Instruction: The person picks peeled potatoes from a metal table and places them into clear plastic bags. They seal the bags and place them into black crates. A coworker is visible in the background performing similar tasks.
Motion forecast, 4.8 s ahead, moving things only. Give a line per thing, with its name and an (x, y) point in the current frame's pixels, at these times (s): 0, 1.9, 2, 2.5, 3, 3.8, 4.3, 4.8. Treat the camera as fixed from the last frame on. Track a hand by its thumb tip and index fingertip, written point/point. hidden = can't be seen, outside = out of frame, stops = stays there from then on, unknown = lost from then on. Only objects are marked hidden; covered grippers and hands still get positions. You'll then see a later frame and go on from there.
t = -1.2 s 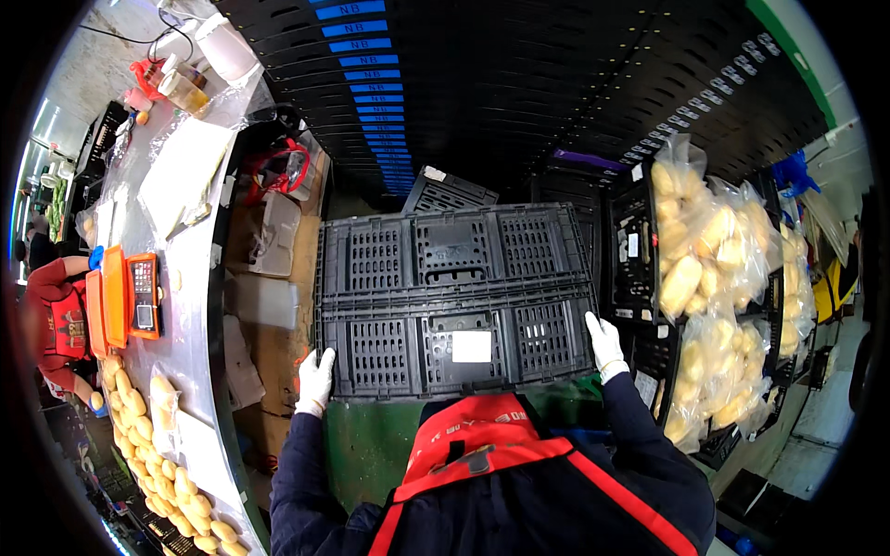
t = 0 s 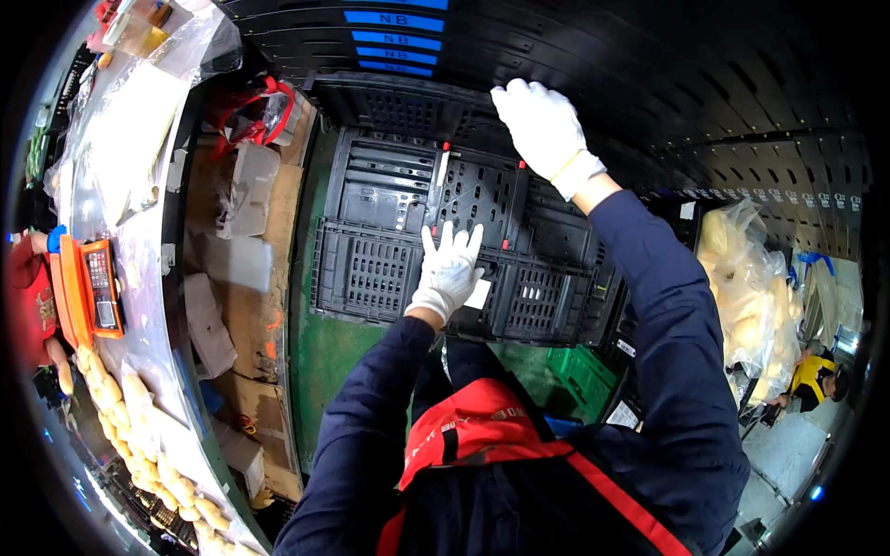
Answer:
black folding crate: (466, 222) (483, 249) (471, 242) (419, 240) stops
clear bag of two potatoes: (139, 403) (139, 403) (139, 403) (139, 403) (139, 403) (121, 402) (224, 322) (388, 132)
left hand: (478, 268)/(478, 225) (414, 306)/(432, 257) (358, 297)/(373, 245) (340, 337)/(333, 299) (177, 430)/(183, 429) (110, 418)/(106, 418) (121, 364)/(83, 346) (219, 382)/(209, 362)
right hand: (509, 110)/(500, 94) (515, 339)/(506, 301) (564, 315)/(558, 274) (532, 288)/(523, 257) (258, 431)/(246, 418) (140, 412)/(103, 365) (201, 352)/(190, 328) (393, 128)/(398, 116)

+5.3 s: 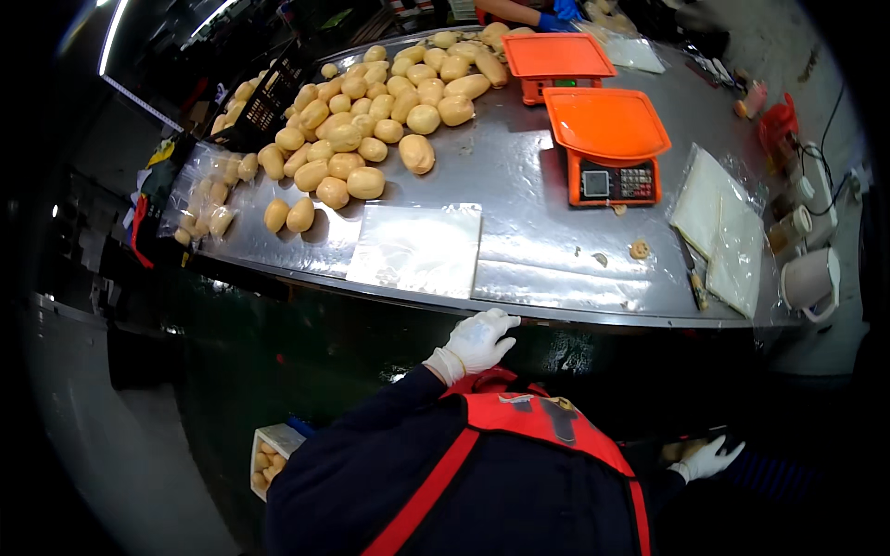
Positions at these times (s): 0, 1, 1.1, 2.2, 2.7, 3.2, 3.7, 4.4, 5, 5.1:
orange-tinted peeled potato: (366, 182) (337, 197) (340, 198) (386, 161) stops
plump yellow peeled potato: (388, 131) (368, 185) (386, 177) (424, 179) stops
oblong golden peeled potato: (456, 110) (456, 110) (456, 110) (432, 123) (445, 127) (528, 186) stops
large round peeled potato: (346, 165) (346, 165) (346, 165) (346, 165) (351, 166) (354, 165) (500, 186) (546, 233) (463, 233) (458, 238)
left hand: (509, 345)/(514, 324) (349, 200)/(327, 205) (353, 202)/(330, 206) (324, 168)/(319, 161) (369, 173)/(347, 161) (334, 170)/(370, 158) (458, 185)/(483, 187) (467, 277)/(463, 280) (458, 270)/(453, 274) (456, 265)/(453, 270)
right hand: (724, 438)/(740, 443) (378, 202)/(372, 172) (394, 196)/(390, 167) (425, 130)/(431, 110) (432, 118)/(446, 121) (521, 192)/(537, 166) (505, 189)/(507, 163) (566, 221)/(537, 225) (482, 219)/(458, 230) (469, 222)/(453, 234)

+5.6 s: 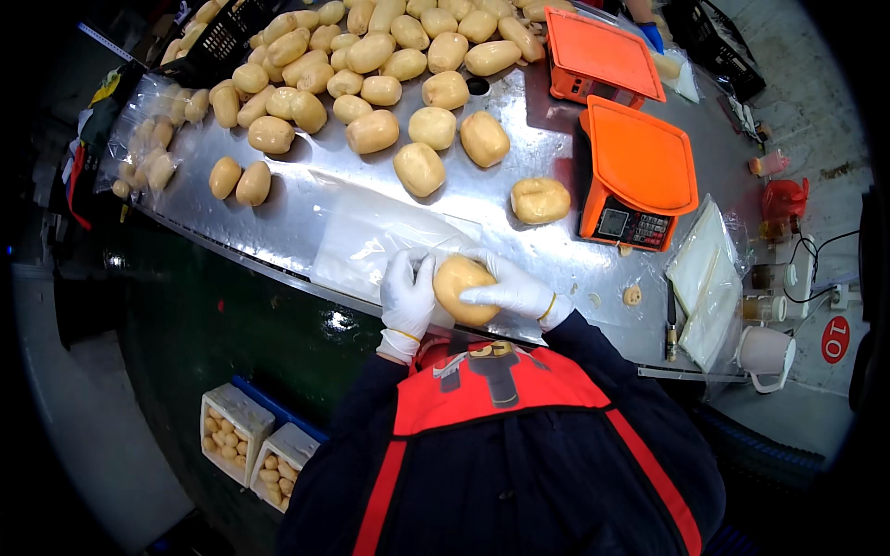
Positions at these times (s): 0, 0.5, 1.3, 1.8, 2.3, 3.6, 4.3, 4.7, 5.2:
large round peeled potato: (466, 289) (469, 286) (471, 262) (458, 240) (460, 208) (517, 281) (535, 285) (526, 309) (532, 313)
clear plastic bag: (389, 236) (393, 234) (416, 215) (408, 216) (426, 208) (541, 289) (553, 309) (552, 322) (553, 326)
left hand: (426, 259)/(425, 260) (434, 272)/(431, 265) (456, 294)/(472, 262) (475, 285)/(489, 258) (473, 233)/(481, 217) (584, 294)/(602, 268) (532, 274)/(528, 256) (504, 281)/(493, 280) (506, 275)/(503, 279)
right hand: (461, 295)/(454, 259) (458, 283)/(456, 245) (473, 276)/(464, 244) (464, 273)/(474, 220) (479, 246)/(493, 197) (593, 307)/(573, 292) (526, 306)/(535, 273) (537, 320)/(535, 286) (551, 311)/(543, 293)

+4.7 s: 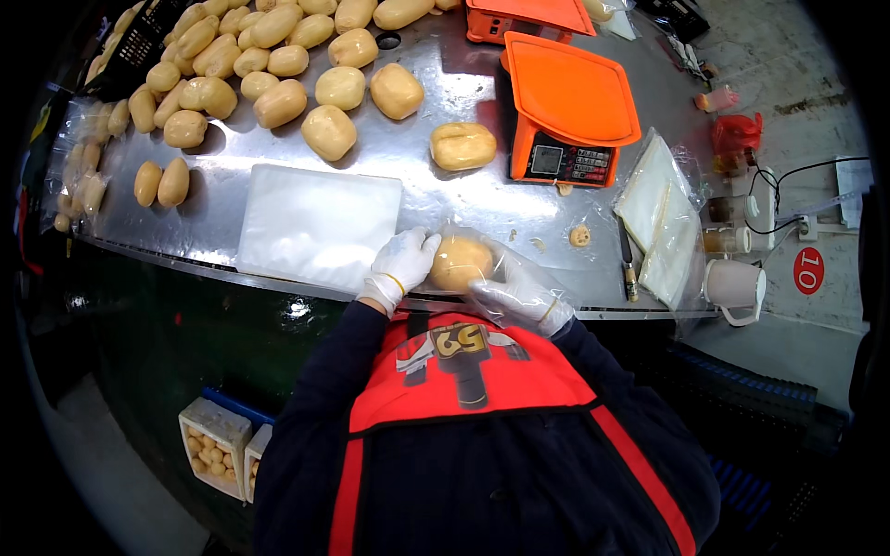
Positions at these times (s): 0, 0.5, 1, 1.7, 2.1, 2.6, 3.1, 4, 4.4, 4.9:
large round peeled potato: (460, 263) (469, 266) (473, 262) (475, 263) (478, 256) (468, 255) (462, 245) (433, 187) (425, 176) (417, 167)
clear plastic bag: (494, 274) (496, 278) (497, 276) (490, 277) (491, 269) (487, 273) (484, 268) (437, 217) (430, 212) (423, 199)
left hand: (436, 237)/(426, 239) (438, 230)/(436, 235) (438, 232)/(439, 240) (435, 228)/(434, 233) (430, 223)/(429, 227) (439, 221)/(437, 220) (429, 216)/(424, 206) (460, 308)/(461, 262) (443, 284)/(446, 271) (448, 272)/(454, 262)
right hand: (475, 273)/(470, 237) (490, 262)/(481, 245) (473, 280)/(480, 244) (469, 286)/(481, 239) (476, 262)/(475, 243) (463, 271)/(461, 234) (485, 245)/(456, 249) (437, 195)/(420, 202) (424, 184)/(398, 205) (398, 173)/(400, 194)

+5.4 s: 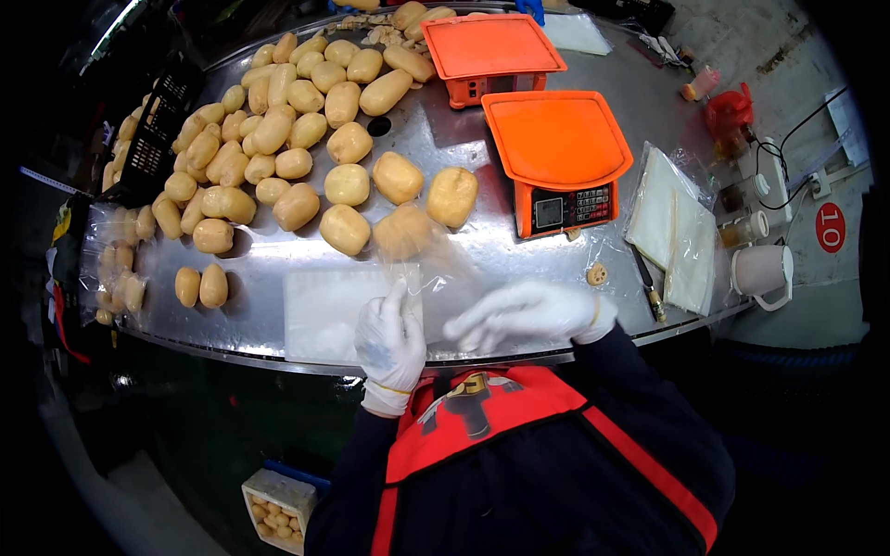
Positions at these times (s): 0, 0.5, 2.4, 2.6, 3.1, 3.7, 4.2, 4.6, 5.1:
oblong golden peeled potato: (452, 197) (444, 195) (451, 260) (455, 259) (435, 252) (397, 223) (457, 203) (609, 268) (599, 456)
large round peeled potato: (403, 231) (407, 228) (391, 241) (394, 241) (387, 239) (392, 191) (458, 240) (560, 292) (566, 445)
clear plastic bag: (426, 268) (429, 267) (431, 260) (434, 263) (427, 258) (401, 220) (458, 203) (604, 258) (607, 450)
left hand: (410, 312)/(400, 281) (415, 320)/(400, 278) (453, 311)/(447, 273) (458, 313)/(461, 280) (453, 312)/(457, 282) (359, 211)/(368, 191) (428, 135)/(455, 117) (478, 192)/(499, 165) (576, 443)/(588, 417)
right hand: (483, 311)/(456, 306) (428, 199)/(472, 168) (446, 272)/(463, 250) (446, 265)/(460, 236) (434, 270)/(433, 255) (517, 229)/(511, 176) (468, 222)/(453, 167) (651, 247)/(632, 242) (625, 465)/(621, 449)

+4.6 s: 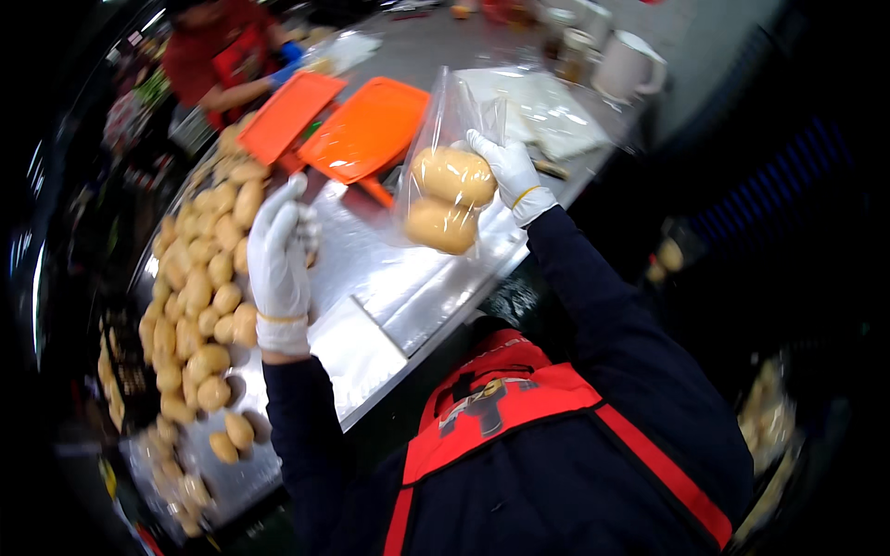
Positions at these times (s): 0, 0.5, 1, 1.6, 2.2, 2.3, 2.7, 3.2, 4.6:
plump yellow peeled potato: (285, 312) (285, 312) (285, 312) (285, 312) (285, 312) (285, 312) (285, 312) (290, 309) (386, 181)
oblong golden peeled potato: (453, 177) (599, 312) (730, 415) (706, 544) hidden hidden hidden hidden hidden
large round peeled potato: (441, 225) (560, 328) (721, 408) hidden hidden hidden hidden hidden hidden
clear plastic bag: (448, 174) (607, 304) (733, 414) (709, 546) hidden hidden hidden hidden hidden
left hand: (291, 207)/(300, 183) (557, 318)/(561, 293) (728, 393)/(725, 374) (723, 414)/(723, 406) (714, 423)/(712, 413) (709, 415)/(709, 403) (558, 389)/(550, 371) (317, 311)/(264, 305) (349, 234)/(377, 225)
right hand: (471, 134)/(459, 145) (639, 302)/(622, 294) (740, 431)/(737, 420) (705, 547)/(707, 552) (727, 503)/(738, 506) (752, 464)/(764, 460) (703, 342)/(704, 324) (525, 359)/(512, 338) (399, 153)/(374, 180)

